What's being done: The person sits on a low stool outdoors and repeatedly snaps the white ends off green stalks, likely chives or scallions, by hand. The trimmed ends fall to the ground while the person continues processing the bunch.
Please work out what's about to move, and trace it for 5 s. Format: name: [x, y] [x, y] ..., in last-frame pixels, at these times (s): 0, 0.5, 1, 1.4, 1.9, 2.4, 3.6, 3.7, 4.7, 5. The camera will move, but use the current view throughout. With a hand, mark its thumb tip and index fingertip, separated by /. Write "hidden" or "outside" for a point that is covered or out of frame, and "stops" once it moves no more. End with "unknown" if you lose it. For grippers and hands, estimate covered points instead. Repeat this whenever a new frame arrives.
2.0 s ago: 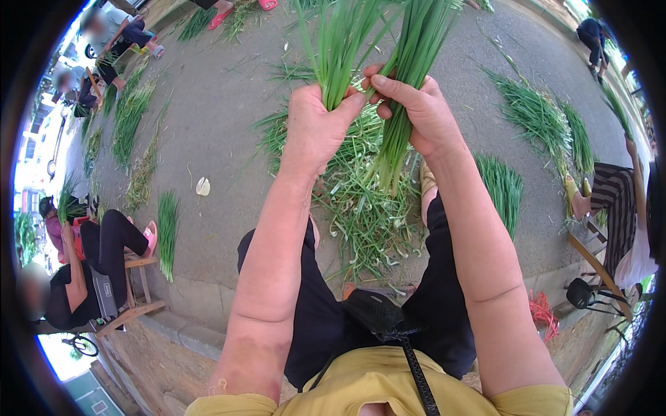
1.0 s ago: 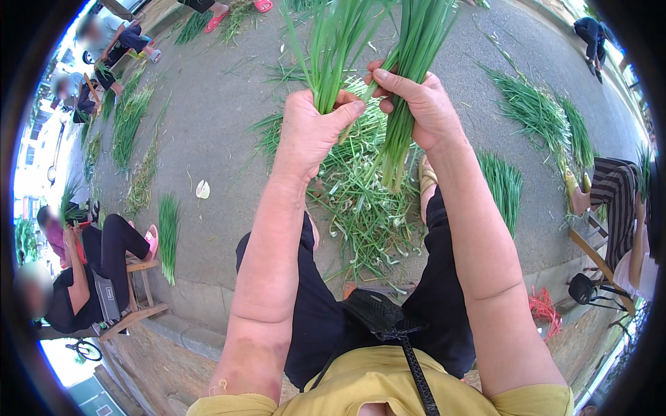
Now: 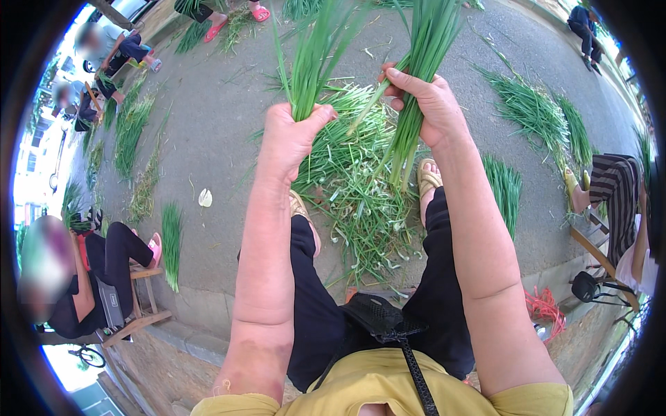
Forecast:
small bunch of light green chives: [309, 73] [312, 73] [325, 75] [335, 76] [334, 81] [322, 76] [332, 75] [336, 77] [317, 77] [340, 80]
thick bunch of dark green chives: [420, 77] [424, 76] [410, 79] [397, 84] [400, 85] [400, 83] [414, 77] [412, 78] [417, 79] [410, 79]
left hand: [331, 108]/[331, 112] [343, 110]/[325, 118] [354, 101]/[357, 110] [364, 116]/[360, 115] [371, 126]/[358, 111] [348, 104]/[354, 108] [358, 115]/[355, 113] [362, 117]/[358, 116] [349, 108]/[348, 108] [360, 117]/[355, 121]
right hand: [390, 71]/[386, 68] [396, 63]/[392, 66] [378, 72]/[386, 80] [358, 83]/[374, 90] [364, 79]/[378, 89] [365, 77]/[380, 89] [387, 72]/[382, 69] [385, 74]/[380, 70] [387, 65]/[397, 77] [375, 74]/[385, 81]

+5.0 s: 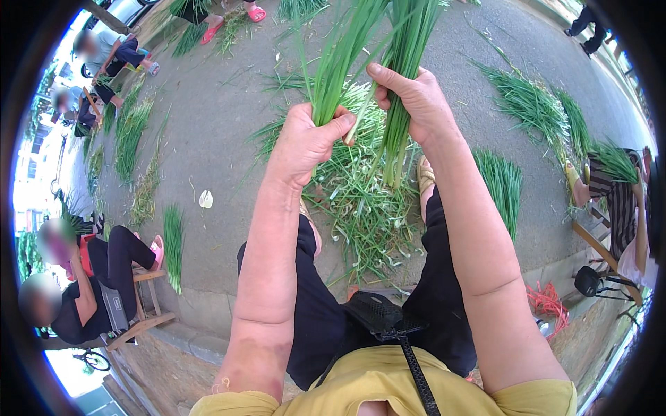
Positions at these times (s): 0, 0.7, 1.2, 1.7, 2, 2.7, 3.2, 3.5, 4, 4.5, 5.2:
small bunch of light green chives: [333, 78] [300, 74] [319, 73] [314, 72] [322, 73] [307, 75] [330, 78] [314, 76] [306, 76] [330, 83] [287, 74]
left hand: [354, 114]/[350, 118] [331, 111]/[322, 111] [359, 107]/[349, 106] [354, 103]/[344, 106] [353, 108]/[345, 107] [336, 119]/[331, 112] [356, 114]/[348, 121] [343, 102]/[345, 113] [341, 104]/[334, 113] [354, 123]/[346, 125] [328, 105]/[319, 107]
right hand: [369, 71]/[379, 77] [376, 75]/[368, 68] [370, 76]/[362, 68] [367, 79]/[360, 72] [363, 83]/[357, 73] [383, 66]/[377, 65] [373, 70]/[374, 70] [378, 67]/[373, 64] [378, 72]/[368, 63] [377, 74]/[371, 70] [372, 79]/[365, 76]

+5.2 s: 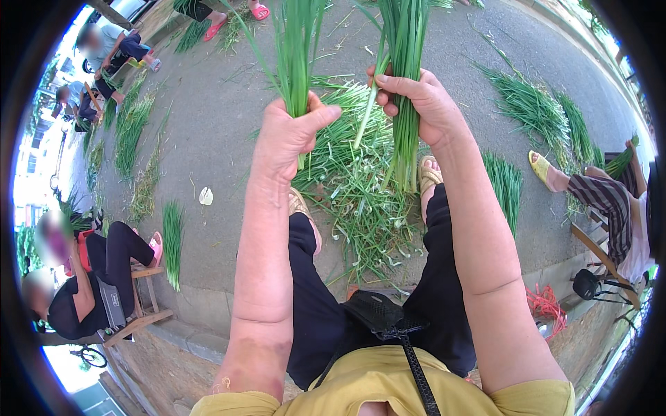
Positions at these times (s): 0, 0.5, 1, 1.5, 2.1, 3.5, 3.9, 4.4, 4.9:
small bunch of light green chives: [295, 71] [341, 80] [347, 79] [310, 72] [314, 74] [264, 72] [309, 75] [347, 82] [307, 72]
left hand: [335, 103]/[326, 104] [361, 117]/[356, 127] [361, 112]/[358, 121] [334, 98]/[336, 108] [340, 105]/[342, 117] [312, 97]/[298, 101] [346, 107]/[341, 102] [365, 116]/[363, 120] [343, 98]/[338, 104]
right hand: [379, 78]/[371, 75] [388, 70]/[379, 67] [388, 73]/[376, 67] [381, 79]/[363, 73] [397, 69]/[380, 57] [382, 71]/[379, 66] [378, 68]/[384, 75] [379, 65]/[381, 76] [369, 74]/[371, 84]

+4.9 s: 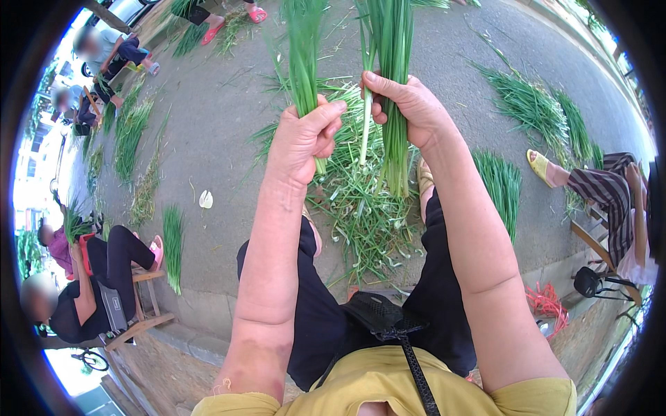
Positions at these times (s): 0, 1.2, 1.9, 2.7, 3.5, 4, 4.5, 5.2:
small bunch of light green chives: [304, 75] [329, 79] [319, 77] [314, 77] [322, 78] [303, 76] stops
left hand: [339, 100]/[335, 106] [363, 115]/[353, 115] [339, 112]/[340, 111] [343, 104]/[343, 109] [347, 106]/[344, 109] [329, 102]/[329, 110] [336, 97]/[345, 104] [333, 102]/[336, 103]
right hand: [365, 76]/[367, 85] [350, 87]/[358, 93] [363, 78]/[362, 87] [369, 73]/[367, 74] [361, 81]/[361, 84] [373, 75]/[367, 76] [363, 75]/[363, 74] [355, 82]/[358, 83]

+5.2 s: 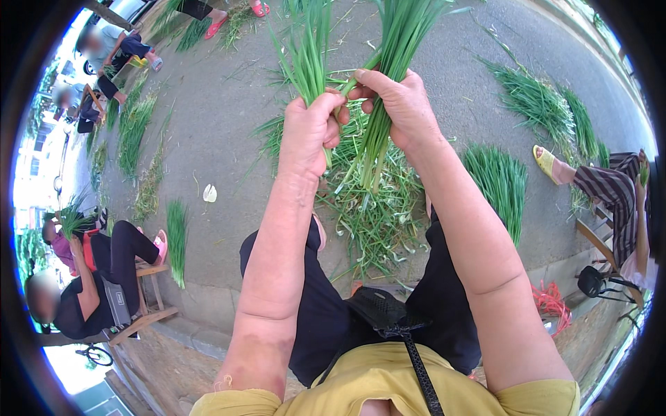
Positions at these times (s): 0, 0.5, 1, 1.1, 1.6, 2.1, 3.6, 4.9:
small bunch of light green chives: [310, 68] [306, 67] [310, 66] [300, 67] [277, 70] [316, 68] [311, 67] [307, 78]
thick bunch of dark green chives: [389, 80] [393, 78] [396, 81] [398, 81] [420, 73] [432, 58] [394, 69] [438, 62]
left hand: [337, 94]/[340, 95] [344, 93]/[342, 90] [346, 92]/[345, 94] [340, 90]/[341, 93] [310, 90]/[316, 92] [342, 101]/[348, 102] [348, 96]/[348, 97] [339, 127]/[330, 122]
right hand: [360, 73]/[362, 74] [364, 72]/[366, 70] [370, 71]/[376, 71] [373, 69]/[379, 69] [395, 58]/[396, 62] [409, 50]/[399, 49] [376, 68]/[361, 63] [420, 54]/[404, 47]

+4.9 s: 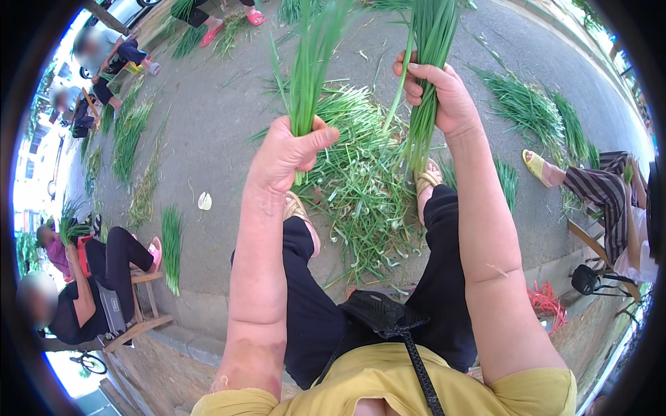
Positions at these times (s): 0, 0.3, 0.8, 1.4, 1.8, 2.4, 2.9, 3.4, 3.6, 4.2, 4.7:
small bunch of light green chives: [306, 87] [324, 87] [517, 234] [284, 74] [321, 95] [293, 86] [342, 90] [299, 81] [310, 81] [327, 86] [324, 85]
thick bunch of dark green chives: [429, 73] [420, 75] [399, 84] [414, 78] [382, 100] [407, 94] [402, 92] [407, 94] [384, 87] [397, 86] [387, 88]
left hand: [336, 135]/[327, 130] [348, 139]/[347, 128] [479, 285]/[488, 267] [315, 96]/[335, 105] [343, 98]/[358, 107] [329, 96]/[340, 98] [374, 127]/[369, 121] [337, 104]/[335, 98] [346, 108]/[345, 104] [355, 118]/[363, 118] [354, 119]/[355, 118]
right hand: [412, 65]/[397, 58] [402, 65]/[394, 61] [379, 73]/[378, 76] [389, 75]/[388, 75] [352, 100]/[357, 99] [406, 51]/[388, 63] [393, 62]/[384, 58] [395, 59]/[394, 68] [359, 81]/[363, 89] [369, 69]/[381, 81] [360, 75]/[367, 92]

